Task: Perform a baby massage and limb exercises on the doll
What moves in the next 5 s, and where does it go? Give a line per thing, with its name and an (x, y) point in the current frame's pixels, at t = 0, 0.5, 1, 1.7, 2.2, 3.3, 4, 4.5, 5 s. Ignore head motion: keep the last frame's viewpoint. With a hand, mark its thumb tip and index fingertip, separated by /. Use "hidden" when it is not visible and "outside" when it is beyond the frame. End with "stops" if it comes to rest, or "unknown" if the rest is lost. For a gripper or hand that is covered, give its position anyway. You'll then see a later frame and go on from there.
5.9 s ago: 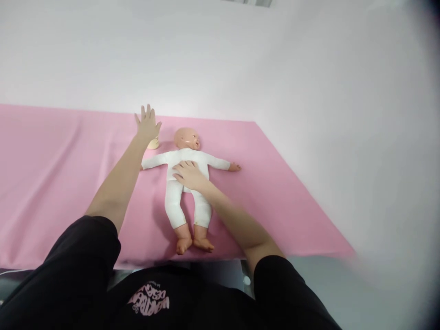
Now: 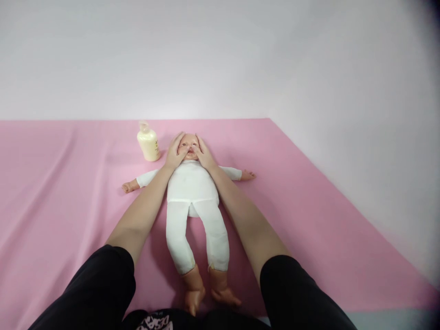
left hand: (189, 147)/(186, 134) (190, 143)/(187, 135) (190, 142)/(188, 135) (181, 143)/(184, 136) (177, 139)/(179, 135) (186, 145)/(186, 135) (182, 143)/(185, 134) (177, 143)/(179, 134) (177, 140)/(178, 136)
right hand: (192, 145)/(194, 132) (191, 139)/(193, 131) (191, 139)/(193, 131) (198, 140)/(194, 132) (201, 140)/(194, 140) (191, 143)/(194, 132) (196, 143)/(193, 146) unknown

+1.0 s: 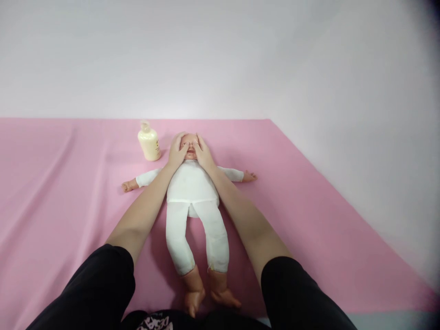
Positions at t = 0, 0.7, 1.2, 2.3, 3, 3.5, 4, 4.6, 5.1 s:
left hand: (190, 142)/(188, 135) (182, 143)/(185, 135) (178, 139)/(180, 135) (186, 145)/(187, 135) (182, 143)/(185, 134) (178, 143)/(179, 134) (177, 140)/(179, 136) (184, 143)/(183, 134) (178, 141)/(182, 135)
right hand: (192, 139)/(194, 131) (199, 140)/(195, 132) (202, 140)/(195, 140) (192, 143)/(195, 132) (197, 143)/(193, 146) unknown

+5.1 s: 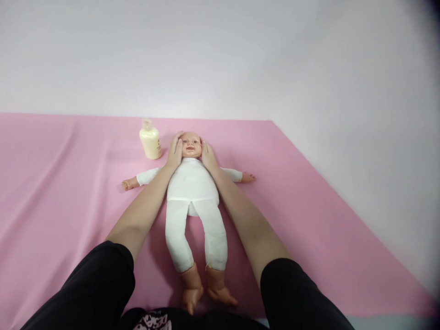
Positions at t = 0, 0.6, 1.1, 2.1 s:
left hand: (180, 140)/(183, 134) (190, 146)/(186, 134) stops
right hand: (203, 139)/(196, 136) (192, 146)/(196, 136) (196, 144)/(197, 135) (195, 143)/(196, 135)

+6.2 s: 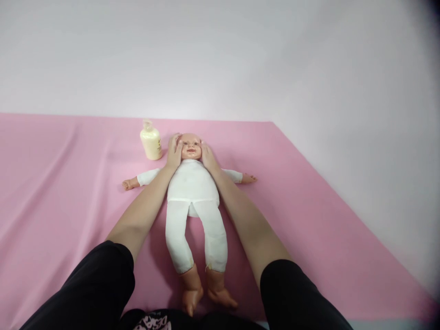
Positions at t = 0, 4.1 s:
left hand: (181, 140)/(181, 136) (192, 152)/(184, 133)

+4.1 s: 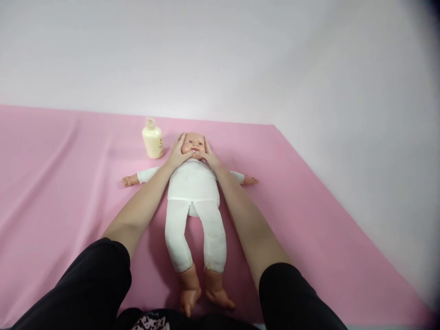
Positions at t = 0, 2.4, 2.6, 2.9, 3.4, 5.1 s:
left hand: (193, 152)/(186, 132) (187, 143)/(184, 132) (196, 154)/(184, 132) (187, 140)/(184, 132) (186, 140)/(185, 132) (182, 156)/(184, 134)

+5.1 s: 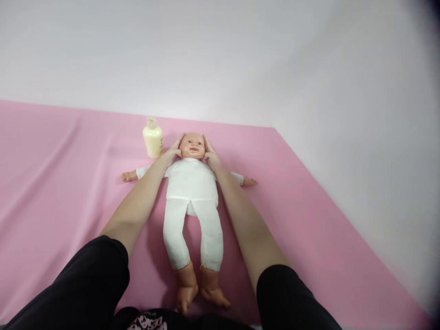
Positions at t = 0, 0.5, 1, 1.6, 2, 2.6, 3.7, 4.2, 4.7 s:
left hand: (182, 156)/(184, 134) (191, 159)/(182, 131) (192, 160)/(184, 131) (183, 158)/(183, 134) (181, 156)/(181, 134) (184, 159)/(182, 134) unknown
right hand: (201, 158)/(204, 135) (194, 160)/(204, 135) (192, 160)/(205, 135) (200, 160)/(203, 134) (201, 157)/(202, 135) (196, 159)/(203, 135) unknown

